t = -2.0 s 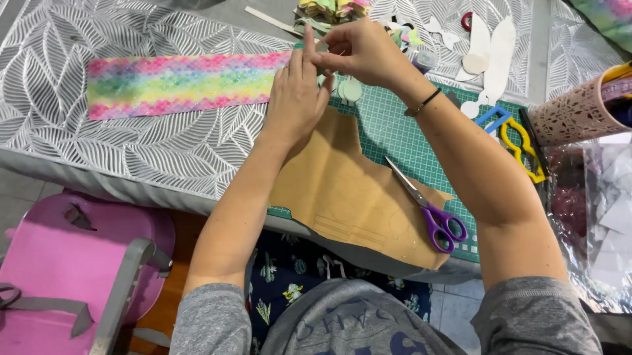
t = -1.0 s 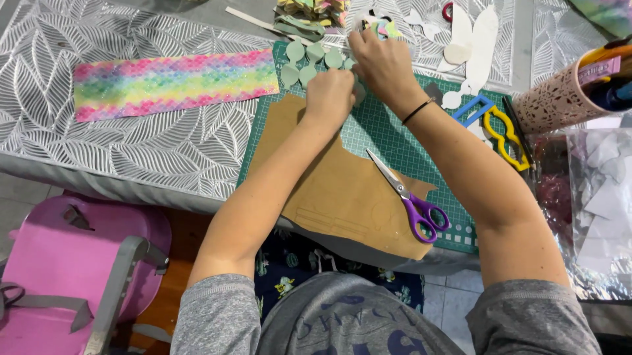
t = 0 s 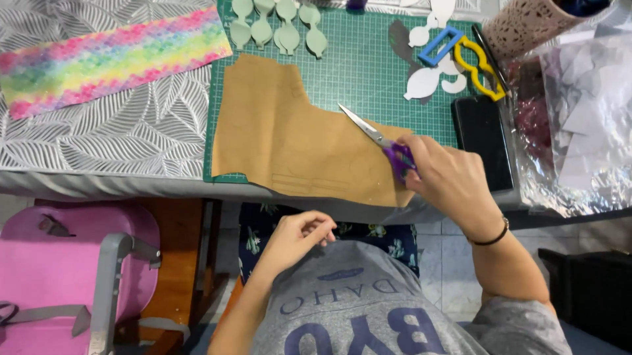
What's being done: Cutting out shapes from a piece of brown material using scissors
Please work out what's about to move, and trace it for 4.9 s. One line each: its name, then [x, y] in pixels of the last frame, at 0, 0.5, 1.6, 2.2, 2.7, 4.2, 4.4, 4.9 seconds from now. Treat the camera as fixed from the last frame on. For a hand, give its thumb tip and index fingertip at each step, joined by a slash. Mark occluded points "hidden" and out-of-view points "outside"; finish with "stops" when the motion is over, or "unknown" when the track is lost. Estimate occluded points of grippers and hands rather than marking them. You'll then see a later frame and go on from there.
purple-handled scissors: [389, 147] [461, 209] [456, 152] [395, 270] [375, 262] [365, 241] stops
brown material with traced shapes: [301, 141] [301, 141] [329, 153] [338, 162] [338, 162] [347, 170] stops
left hand: [330, 224]/[334, 225] [335, 202]/[351, 208] [316, 204]/[313, 189] [333, 213]/[340, 202] [340, 213]/[339, 201] [352, 220]/[352, 215] [353, 222]/[351, 211] [365, 228]/[359, 254]
right hand: [412, 174]/[409, 144] [421, 231]/[430, 226] [430, 162]/[427, 159] [403, 304]/[409, 292] [377, 291]/[380, 284] [357, 269]/[354, 263] [363, 272]/[364, 261] [357, 264]/[358, 270]

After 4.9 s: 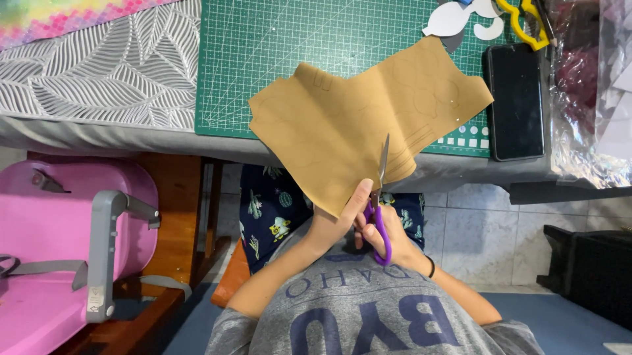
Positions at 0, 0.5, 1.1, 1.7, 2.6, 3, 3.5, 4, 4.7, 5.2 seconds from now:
purple-handled scissors: [376, 202] [381, 203] [381, 206] [386, 201] [380, 196] [380, 195] [376, 192] [371, 187] [368, 181] [366, 178]
brown material with traced shapes: [362, 122] [366, 124] [357, 122] [349, 126] [346, 133] [343, 134] [341, 137] [342, 135] [341, 135] [344, 141]
left hand: [373, 190]/[365, 217] [381, 186]/[373, 216] [358, 174]/[360, 167] [350, 172]/[350, 164] [354, 176]/[347, 165] [356, 179]/[347, 165] [354, 181]/[352, 169] [349, 181]/[348, 163] [337, 185]/[348, 162] [343, 194]/[357, 168]
right hand: [363, 227]/[362, 234] [365, 222]/[360, 238] [370, 232]/[375, 239] [380, 232]/[392, 231] [378, 221]/[390, 227] [376, 222]/[391, 227] [370, 219]/[385, 225] [366, 213]/[380, 222] [362, 205]/[381, 216] [360, 204]/[382, 213]

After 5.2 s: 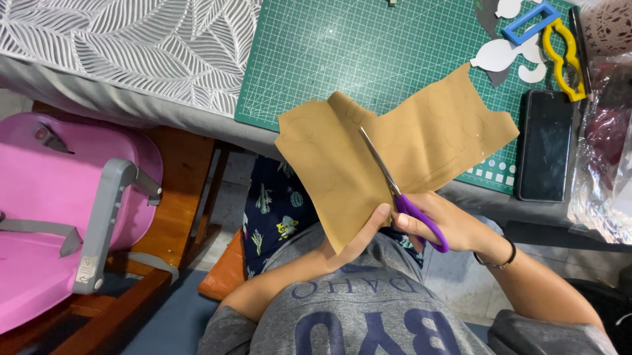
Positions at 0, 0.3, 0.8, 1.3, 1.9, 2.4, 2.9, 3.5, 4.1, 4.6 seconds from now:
purple-handled scissors: [400, 196] [403, 194] [405, 195] [401, 196] [399, 203] [376, 198] [368, 193] [363, 189] [361, 183] [416, 174]
brown material with traced shapes: [380, 155] [376, 155] [373, 158] [370, 160] [368, 145] [334, 157] [322, 163] [320, 161] [318, 168] [316, 156]
left hand: [369, 207]/[389, 184] [375, 217]/[389, 186] [381, 238]/[385, 185] [381, 263]/[380, 182] [241, 171]/[297, 118] [342, 170]/[328, 147] [335, 175]/[322, 151] [333, 175]/[319, 161] [340, 180]/[309, 176] [327, 174]/[312, 152]
right hand: [392, 220]/[409, 233] [394, 219]/[412, 229] [395, 221]/[420, 227] [389, 226]/[413, 230] [390, 232]/[400, 235] [374, 221]/[358, 231] [361, 221]/[353, 219] [349, 206]/[342, 223] [351, 199]/[340, 216] [379, 189]/[386, 194]

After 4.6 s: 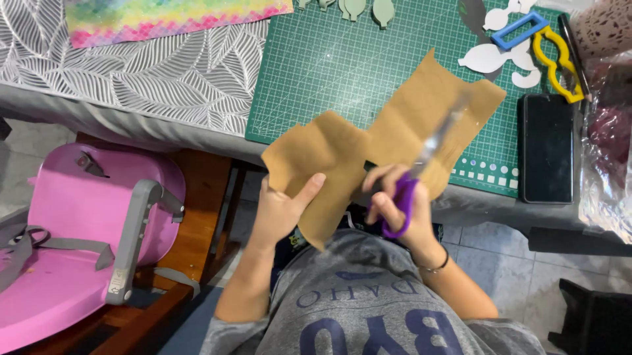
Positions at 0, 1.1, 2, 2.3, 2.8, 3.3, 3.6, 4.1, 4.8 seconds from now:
purple-handled scissors: [411, 177] [520, 122] [453, 197] [430, 197] [426, 190] [427, 190] [428, 190] [434, 185] [430, 184]
brown material with traced shapes: [318, 166] [412, 107] [384, 105] [390, 108] [388, 114] [392, 115] [391, 116] [388, 121] [383, 137]
left hand: [329, 182]/[315, 162] [412, 142]/[406, 118] [438, 133]/[396, 116] [444, 144]/[405, 121] [436, 150]/[411, 135] [444, 139]/[414, 134] [440, 146]/[411, 135] [430, 149]/[415, 148] [426, 161]/[420, 187]
right hand: [376, 193]/[384, 198] [478, 131]/[484, 133] [451, 239]/[419, 215] [413, 235]/[406, 210] [404, 223]/[403, 203] [403, 220]/[407, 207] [403, 219]/[408, 208] [411, 220]/[407, 208] [416, 205]/[405, 210]

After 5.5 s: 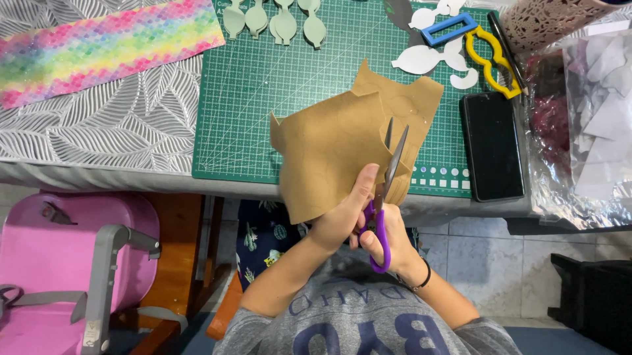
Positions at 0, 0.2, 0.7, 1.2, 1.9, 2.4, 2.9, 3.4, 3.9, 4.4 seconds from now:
purple-handled scissors: [380, 204] [383, 199] [385, 203] [386, 203] [388, 203] [387, 209] [388, 214] stops
left hand: [373, 172]/[374, 203] [376, 175]/[372, 199] [379, 176]/[376, 210] [375, 175]/[369, 210] [385, 180]/[375, 208] [365, 177]/[350, 156] [380, 174]/[358, 164] [381, 192]/[371, 204] [377, 193]/[370, 221] [377, 190]/[366, 192]
right hand: [356, 237]/[356, 234] [361, 238]/[353, 226] [368, 239]/[365, 230] [373, 248]/[362, 225] [377, 247]/[369, 230] [373, 248]/[376, 234] [378, 265]/[369, 234] [373, 266]/[366, 232] [372, 262]/[362, 229] [377, 264]/[370, 234]

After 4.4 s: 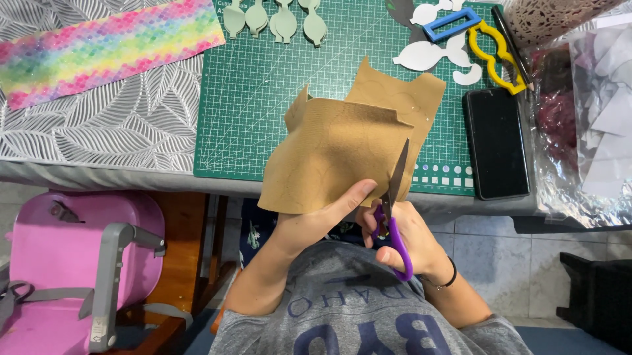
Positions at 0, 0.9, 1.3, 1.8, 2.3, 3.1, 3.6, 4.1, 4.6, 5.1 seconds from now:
purple-handled scissors: [389, 212] [394, 216] [398, 217] [403, 217] [402, 211] [393, 202] [394, 196] [387, 193] [375, 197] [385, 191]
brown material with traced shapes: [338, 153] [342, 154] [341, 153] [342, 152] [342, 151] [344, 170] [340, 166] [341, 162] [332, 170] [344, 184]
left hand: [377, 187]/[366, 188] [370, 191]/[356, 170] [368, 191]/[353, 169] [369, 193]/[356, 170] [368, 179]/[349, 164] [380, 190]/[370, 220] [378, 187]/[369, 191] [366, 190]/[357, 172] [319, 161]/[296, 94] [362, 150]/[346, 170]
right hand: [377, 261]/[371, 231] [392, 271]/[383, 238] [392, 264]/[395, 242] [390, 260]/[403, 243] [391, 257]/[397, 240] [366, 251]/[364, 231] [361, 237]/[368, 226] [359, 229]/[368, 224] [362, 244]/[365, 234] [357, 228]/[362, 229]

